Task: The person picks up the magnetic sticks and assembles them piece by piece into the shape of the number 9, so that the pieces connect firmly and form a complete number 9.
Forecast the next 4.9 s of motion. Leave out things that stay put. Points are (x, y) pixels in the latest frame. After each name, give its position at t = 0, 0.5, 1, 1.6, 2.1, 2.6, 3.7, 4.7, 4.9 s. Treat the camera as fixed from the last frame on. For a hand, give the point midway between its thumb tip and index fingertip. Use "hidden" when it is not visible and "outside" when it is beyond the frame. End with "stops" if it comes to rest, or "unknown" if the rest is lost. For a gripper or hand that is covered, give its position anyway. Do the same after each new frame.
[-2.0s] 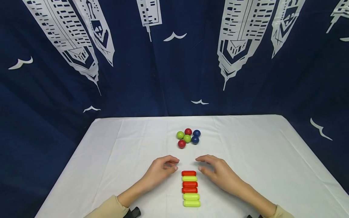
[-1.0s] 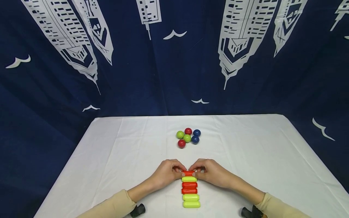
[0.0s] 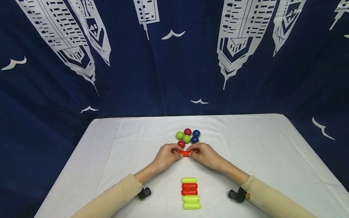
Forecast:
blue magnetic ball: (195, 139) (195, 139) (195, 139) (196, 142) (196, 148) stops
left hand: (187, 154) (187, 151) (186, 151) (186, 151) (186, 151) (183, 145) (180, 145) (180, 152) (184, 161)
right hand: (192, 154) (193, 151) (201, 145) (200, 143) (198, 149) (198, 149) (200, 147) stops

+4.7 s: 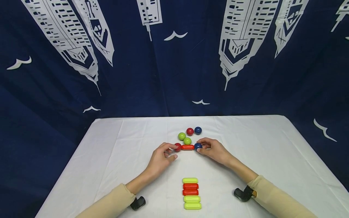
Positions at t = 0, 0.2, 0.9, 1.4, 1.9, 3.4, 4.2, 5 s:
yellow-green magnetic stick: (190, 180) (190, 180) (191, 180) (186, 172) (177, 160) stops
green magnetic ball: (182, 137) (182, 137) (182, 137) (182, 137) (182, 137) (182, 137) (182, 137) (172, 143)
left hand: (181, 152) (185, 161) (197, 180) (191, 171) (181, 157) (177, 136) (187, 136) (176, 143)

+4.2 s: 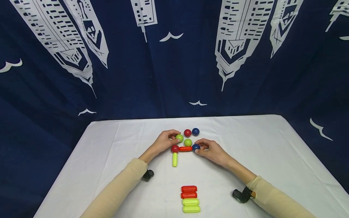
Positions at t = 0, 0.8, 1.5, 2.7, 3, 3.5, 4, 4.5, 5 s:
green magnetic ball: (179, 138) (169, 145) (171, 168) stops
left hand: (184, 138) (174, 145) (177, 168) stops
right hand: (199, 148) (198, 148) (199, 148) (185, 158) (179, 160) (179, 160) (188, 168) (192, 186) (193, 186)

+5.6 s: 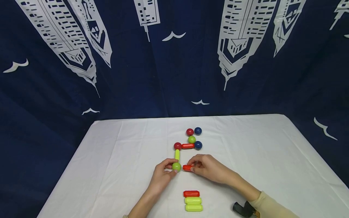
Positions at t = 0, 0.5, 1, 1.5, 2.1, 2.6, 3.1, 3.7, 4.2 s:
red magnetic stick: (191, 194) (191, 194) (191, 194) (191, 194) (193, 188) (203, 171) (202, 156) stops
right hand: (194, 169) (193, 167) (198, 173) (194, 191) (194, 187) (205, 170) (205, 155) (205, 153) (209, 147)

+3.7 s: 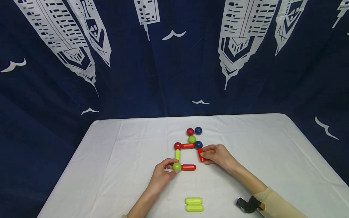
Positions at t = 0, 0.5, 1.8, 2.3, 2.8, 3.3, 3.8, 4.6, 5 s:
blue magnetic ball: (198, 131) (198, 131) (198, 130) (204, 132) (210, 144) (208, 160) (201, 166) stops
right hand: (205, 153) (210, 147) (201, 130) (207, 133) (213, 145) (211, 162) (205, 169) (204, 155) (203, 155)

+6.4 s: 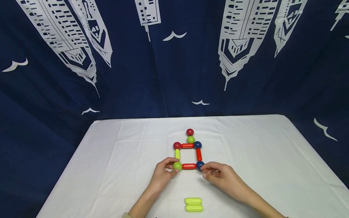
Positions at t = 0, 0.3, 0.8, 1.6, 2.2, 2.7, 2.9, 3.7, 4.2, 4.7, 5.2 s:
yellow-green magnetic stick: (193, 201) (193, 201) (192, 200) (203, 179) stops
green magnetic ball: (191, 139) (191, 139) (191, 139) (191, 139) (191, 139) (191, 139) (191, 139) (191, 139) (191, 139) (189, 135) (191, 151)
left hand: (183, 165) (183, 165) (183, 166) (182, 166) (182, 165) (183, 165) (180, 165) (186, 141) (196, 138) (194, 135) (196, 151)
right hand: (205, 173) (199, 188) (194, 199) (206, 177) (208, 170) (203, 165) stops

